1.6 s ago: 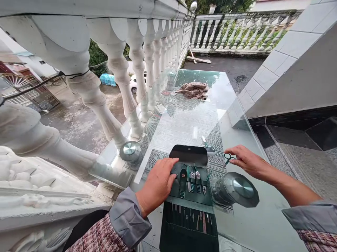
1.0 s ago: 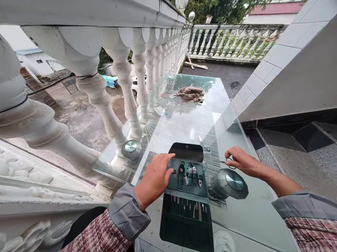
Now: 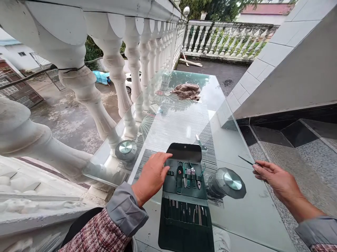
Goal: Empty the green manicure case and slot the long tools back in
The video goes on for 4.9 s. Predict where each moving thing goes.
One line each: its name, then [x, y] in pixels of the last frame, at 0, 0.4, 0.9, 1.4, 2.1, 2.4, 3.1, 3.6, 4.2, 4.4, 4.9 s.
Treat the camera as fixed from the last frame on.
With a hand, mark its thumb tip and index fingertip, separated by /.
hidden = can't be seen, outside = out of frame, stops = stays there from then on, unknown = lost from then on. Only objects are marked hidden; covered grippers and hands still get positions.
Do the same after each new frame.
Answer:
small green-handled scissors: [249, 162] [231, 147] [172, 158] [172, 162] [172, 165] [171, 171] [171, 174] stops
short flat steel tool with green grip: [200, 142] [200, 142] [200, 142] [200, 142] [200, 142] [200, 142] [199, 140] [201, 144] [202, 144] [203, 143] [239, 145]
left hand: [166, 167]/[173, 157] [167, 178]/[169, 171] [166, 177]/[167, 173] stops
right hand: [252, 166]/[256, 164] [240, 149]/[239, 144] [180, 149]/[172, 149] [175, 153]/[170, 155] [173, 156]/[167, 157] [172, 161]/[167, 164] [198, 138]/[200, 137] [204, 143]/[204, 145] [207, 143]/[207, 146] [207, 143]/[206, 143] [242, 146]/[243, 147]

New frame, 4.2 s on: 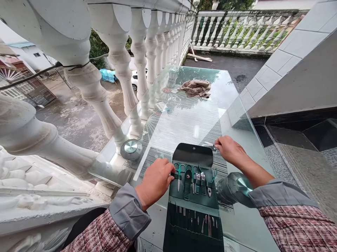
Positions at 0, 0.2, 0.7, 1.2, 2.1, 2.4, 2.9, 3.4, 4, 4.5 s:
short flat steel tool with green grip: [211, 145] [213, 144] [254, 147] [254, 133] [179, 169] [177, 171] [173, 168] [174, 168] [178, 177] [178, 179]
left hand: [171, 178]/[173, 175] [171, 177]/[173, 174] [172, 177]/[173, 174] [172, 178]/[174, 175] [172, 184]/[170, 176] [172, 186]/[170, 176] [173, 187]/[170, 177] [173, 186]/[172, 173] [171, 181]/[179, 172] [174, 181]/[178, 176]
right hand: [217, 145]/[216, 147] [217, 144]/[216, 144] [258, 149]/[259, 149] [263, 136]/[248, 136] [180, 160]/[178, 167] [181, 163]/[179, 171] [177, 164]/[174, 171] [180, 164]/[175, 165] [188, 169]/[186, 173] [187, 167]/[186, 172]

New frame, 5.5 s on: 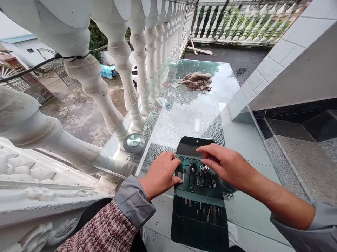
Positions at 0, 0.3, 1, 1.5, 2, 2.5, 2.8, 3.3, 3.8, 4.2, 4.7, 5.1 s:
green manicure case: [199, 191] [199, 191] [198, 186] [200, 173] stops
left hand: [181, 184]/[180, 167] [177, 170]/[177, 161] [179, 166]/[179, 154] [180, 160]/[180, 150] [181, 168]/[180, 155] [180, 168]/[180, 155] unknown
right hand: [205, 158]/[197, 153] [257, 185]/[252, 173] [223, 192]/[214, 175] [222, 186]/[223, 176] [203, 218]/[204, 193] [204, 213]/[206, 192] [205, 208]/[205, 190] [207, 209]/[205, 189] [217, 207]/[204, 196] [212, 206]/[208, 189] [209, 209]/[206, 187] [208, 208]/[208, 187]

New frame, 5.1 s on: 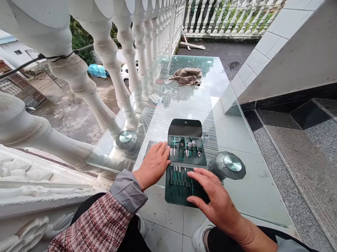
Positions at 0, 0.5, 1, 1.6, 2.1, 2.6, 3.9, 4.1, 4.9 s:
left hand: [169, 160]/[169, 148] [169, 160]/[169, 148] [170, 160]/[169, 148] [169, 160]/[169, 148] [170, 160]/[169, 149] [170, 160]/[169, 149] [171, 162]/[171, 150] [171, 162]/[172, 150] [193, 200]/[201, 191]
right hand: [192, 193]/[191, 174] [222, 173]/[220, 164] [214, 178]/[212, 169] [205, 173]/[206, 166] [209, 177]/[212, 183] [210, 171]/[211, 178] [210, 157]/[208, 161] [209, 154]/[208, 158] [209, 166]/[209, 171]

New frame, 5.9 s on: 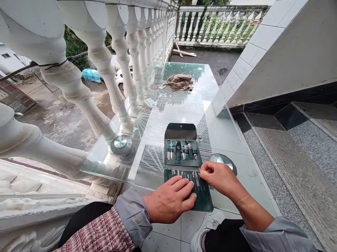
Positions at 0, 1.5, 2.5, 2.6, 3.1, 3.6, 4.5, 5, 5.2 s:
slim green-handled manicure tool: [202, 180] [204, 181] [198, 183] [198, 183] [199, 183] [209, 167] [212, 159] stops
slim green-handled steel-tipped tool: [194, 178] [194, 178] [194, 178] [194, 178] [194, 178] [194, 178] [194, 178] [195, 178] [195, 164]
left hand: [186, 204]/[195, 196] [186, 205]/[195, 197] [187, 208]/[193, 199] [187, 208]/[193, 199] [187, 207]/[194, 199] [187, 208]/[194, 199] [188, 217]/[197, 209] [187, 214]/[199, 208] [187, 218]/[199, 211]
right hand: [203, 172]/[204, 177] [202, 172]/[205, 178] [198, 175]/[202, 183] [199, 175]/[202, 182] [199, 176]/[201, 182] [211, 156]/[212, 160] [193, 175]/[197, 180] [194, 171]/[197, 175] [194, 162]/[197, 167]

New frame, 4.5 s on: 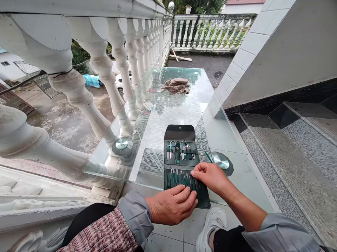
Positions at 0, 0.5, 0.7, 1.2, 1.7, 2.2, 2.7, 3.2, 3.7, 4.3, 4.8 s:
slim green-handled steel-tipped tool: [192, 178] [193, 175] [193, 162] [211, 159] [210, 156] stops
long steel nail file: [195, 181] [195, 181] [195, 181] [195, 181] [195, 181] [195, 179] [195, 172] [195, 169] [193, 167] [211, 162] [212, 157]
right hand: [192, 172]/[196, 177] [193, 169]/[195, 172] [192, 160]/[196, 164] [210, 153]/[211, 154] [194, 167]/[199, 174] [194, 171]/[198, 177] [193, 165]/[198, 170] [193, 164]/[195, 165] [189, 161]/[192, 155] [210, 152]/[210, 150] [192, 167]/[192, 173]

